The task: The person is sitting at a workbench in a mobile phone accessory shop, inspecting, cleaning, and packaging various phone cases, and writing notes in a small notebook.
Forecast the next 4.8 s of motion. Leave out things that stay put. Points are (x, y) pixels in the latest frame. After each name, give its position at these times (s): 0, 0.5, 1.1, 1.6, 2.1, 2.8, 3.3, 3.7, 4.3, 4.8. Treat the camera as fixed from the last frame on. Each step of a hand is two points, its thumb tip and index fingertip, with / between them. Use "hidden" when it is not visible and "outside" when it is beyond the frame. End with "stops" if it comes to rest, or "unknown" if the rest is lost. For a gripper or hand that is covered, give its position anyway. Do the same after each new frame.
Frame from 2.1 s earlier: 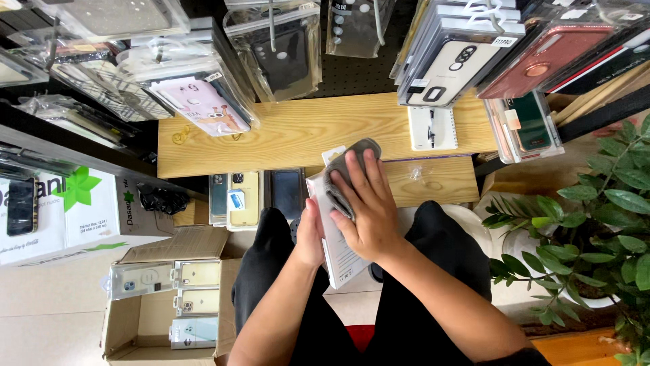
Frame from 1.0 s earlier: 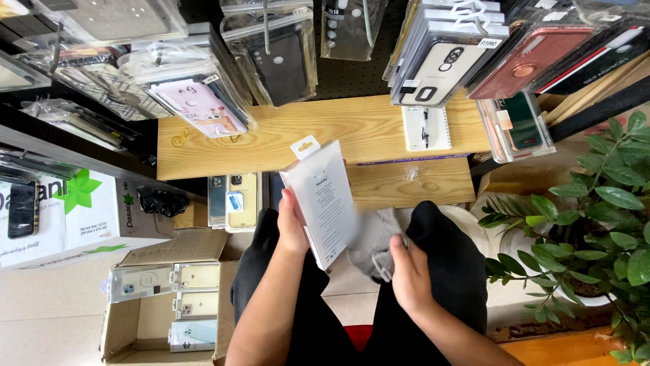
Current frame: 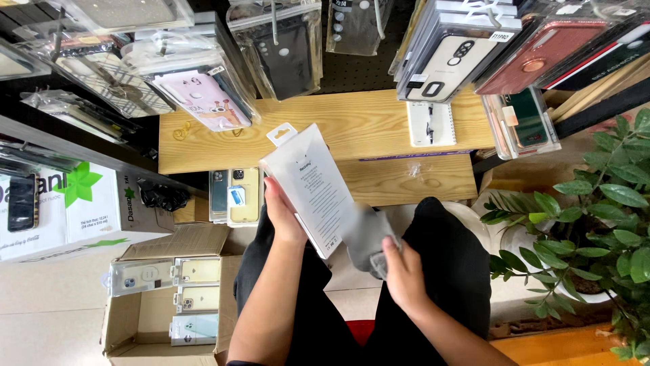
gray cleaning cloth: (370, 240) (358, 174) (339, 252) (356, 245) (398, 165) (381, 173) (376, 185) (377, 186) (388, 184) (386, 177)
white phone case package: (310, 191) (347, 240) (329, 205) (318, 196) (342, 199) (350, 188) (325, 175) (324, 175) (321, 178) (325, 186)
white plastic hang tab: (281, 133) (297, 135) (316, 137) (302, 133) (348, 167) hidden hidden hidden hidden hidden
left hand: (269, 178)/(298, 147) (324, 183)/(350, 168) (288, 170)/(331, 158) (274, 169)/(325, 149) (340, 222)/(338, 162) (375, 216)/(346, 155) (350, 195)/(312, 141) (350, 193)/(316, 141) (350, 196)/(323, 142) (361, 208)/(349, 151)
right hand: (388, 243)/(377, 247) (333, 218)/(326, 181) (332, 299)/(315, 271) (363, 275)/(350, 252) (430, 158)/(405, 160) (395, 190)/(378, 177) (387, 198)/(371, 196) (390, 196)/(376, 194) (413, 186)/(398, 190) (405, 187)/(397, 183)

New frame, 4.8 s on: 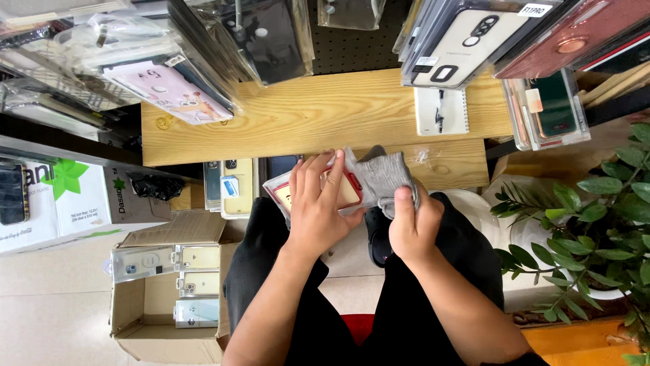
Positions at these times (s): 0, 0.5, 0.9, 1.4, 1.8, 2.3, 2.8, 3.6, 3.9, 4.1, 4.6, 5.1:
gray cleaning cloth: (385, 180) (383, 179) (363, 199) (396, 179) (394, 188) (369, 199) (388, 170) (382, 128) (392, 126) stops
white phone case package: (317, 189) (324, 199) (312, 184) (327, 185) (351, 196) (328, 183) (327, 201) (324, 218) (328, 215) (324, 218) (317, 226) (317, 225)
white plastic hang tab: hidden hidden (349, 166) (364, 178) (376, 201) (335, 174) (299, 151) (311, 144) (328, 145) (340, 151) (342, 160) (343, 156)
small white spiral notebook: (441, 111) (441, 111) (441, 111) (441, 111) (441, 111) (441, 111) (441, 111) (460, 112) stops
black and clear pen: (440, 112) (440, 112) (440, 112) (440, 112) (440, 112) (440, 112) (440, 112) (461, 111) (496, 96) stops
left hand: (358, 212)/(342, 152) (375, 216)/(366, 166) (359, 201)/(313, 178) (362, 205)/(321, 171) (376, 218)/(346, 175) (352, 201)/(309, 157) (306, 205)/(298, 148) (278, 170)/(320, 158) (289, 162)/(326, 160) (302, 150)/(350, 163) (305, 151)/(350, 171) (297, 147)/(348, 165)
right hand: (406, 192)/(398, 186) (386, 186)/(380, 160) (363, 228)/(351, 197) (428, 171)/(407, 160) (413, 191)/(395, 180) (380, 210)/(362, 188) (420, 150)/(404, 149) (391, 119)/(418, 90) (351, 172)/(343, 156) (354, 178)/(348, 164) (356, 186)/(351, 177) (361, 173)/(350, 179)

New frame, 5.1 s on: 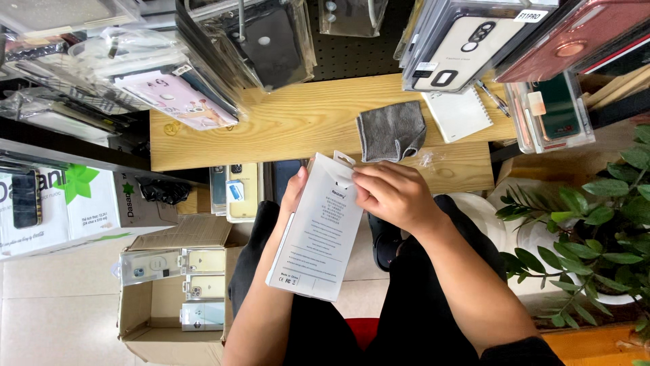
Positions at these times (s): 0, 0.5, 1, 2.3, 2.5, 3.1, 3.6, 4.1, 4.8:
white phone case package: (318, 227) (341, 232) (342, 227) (357, 216) (358, 216) (357, 216) (355, 215) (341, 217) (346, 222)
white plastic hang tab: (343, 159) (352, 181) (358, 181) (360, 200) (361, 199) (359, 201) (361, 200) (354, 175) (362, 186)
left hand: (298, 151)/(349, 167) (338, 220)/(367, 195) (353, 227)/(362, 185) (347, 262)/(357, 189) (346, 263)/(358, 187) (347, 260)/(356, 191) (356, 253)/(359, 194) (344, 219)/(353, 167) (350, 236)/(358, 177)
right hand: (361, 176)/(351, 181) (381, 166)/(381, 158) (372, 179)/(368, 178) (366, 205)/(378, 197) (371, 200)/(378, 197) (374, 202)/(381, 208) (394, 165)/(391, 169) (384, 191)/(388, 189) (375, 191)/(372, 194)

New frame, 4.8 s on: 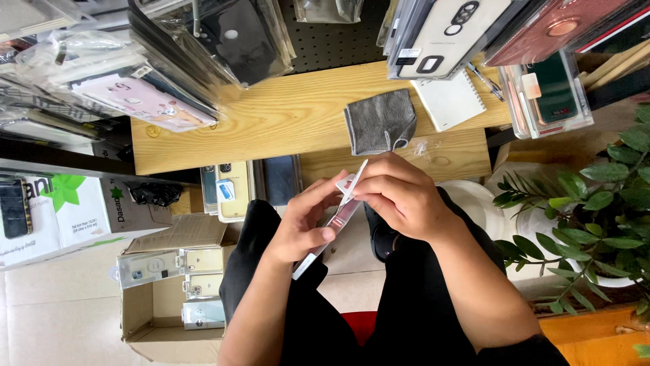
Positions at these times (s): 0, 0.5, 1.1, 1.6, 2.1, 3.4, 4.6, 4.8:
white phone case package: (331, 224) (333, 226) (336, 218) (325, 204) (322, 203) (306, 136) (304, 124) (304, 124)
white plastic hang tab: (346, 185) (348, 191) (349, 189) (337, 183) (337, 183) (368, 196) (344, 179) (339, 179)
left hand: (336, 237)/(344, 174) (335, 253)/(348, 179) (332, 245)/(338, 187) (320, 196)/(325, 198) (325, 194)/(326, 197) (249, 123)/(254, 128) (363, 210)/(349, 160) (355, 201)/(336, 158)
right hand: (357, 190)/(355, 194) (360, 199)/(358, 203) (358, 192)/(355, 205) (345, 188)/(339, 195) (344, 188)/(342, 192) (373, 202)/(362, 208) (359, 187)/(355, 181) (390, 135)/(395, 116)

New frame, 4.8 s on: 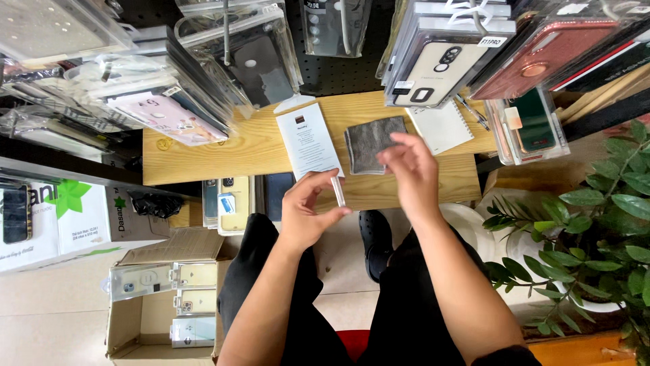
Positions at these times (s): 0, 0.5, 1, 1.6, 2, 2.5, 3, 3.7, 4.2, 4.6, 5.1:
gray cleaning cloth: (374, 145) (375, 146) (361, 175) (357, 178) (361, 182) (356, 185) (360, 185) (364, 201) (370, 202) (373, 203) (374, 206)
white plastic hang tab: (338, 191) (326, 184) (327, 185) (335, 189) (337, 190) (336, 197) (330, 187) (340, 198) (349, 204) (353, 210) (348, 206)
left hand: (352, 212)/(336, 172) (338, 198)/(323, 166) (343, 197)/(328, 168) (347, 203)/(329, 170) (353, 205)/(336, 180) (345, 211)/(326, 187) (341, 206)/(328, 180) (349, 213)/(335, 185) (354, 216)/(343, 193) (360, 222)/(349, 198) (355, 217)/(345, 194)
right hand: (386, 154)/(390, 137) (391, 147)/(406, 147) (372, 168)/(375, 158) (357, 194)/(366, 193) (361, 193)/(371, 182) (345, 192)/(349, 191) (359, 181)/(365, 184) (357, 191)/(358, 191) (355, 195)/(357, 195) (357, 198)/(363, 196) (356, 201)/(362, 198)

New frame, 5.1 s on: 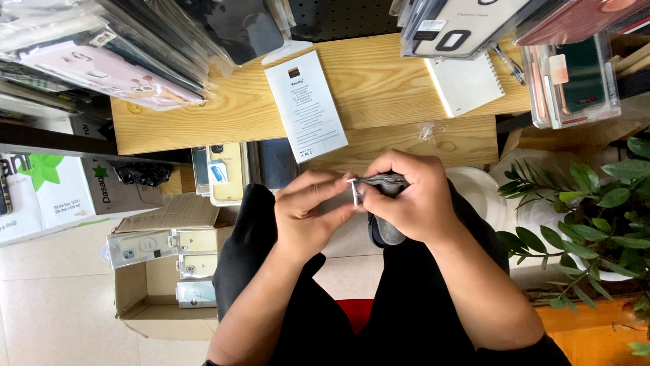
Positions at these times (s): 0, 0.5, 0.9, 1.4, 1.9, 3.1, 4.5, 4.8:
gray cleaning cloth: (386, 193) (380, 186) (383, 191) (384, 193) (385, 193) (378, 194) (377, 182) (378, 183)
white plastic hang tab: (353, 192) (351, 187) (355, 184) (357, 187) (353, 193) (347, 195) (339, 178) (348, 175)
left hand: (362, 204)/(351, 178) (357, 200)/(345, 175) (364, 200)/(352, 170) (369, 205)/(359, 175) (362, 208)/(350, 179) (358, 210)/(342, 180) (356, 197)/(334, 168) (365, 202)/(348, 170)
right hand: (364, 186)/(372, 183) (360, 182)/(362, 179) (365, 179)/(367, 173) (368, 179)/(370, 174) (358, 184)/(367, 183) (351, 181)/(357, 182) (359, 176)/(365, 173) (360, 174)/(364, 176)

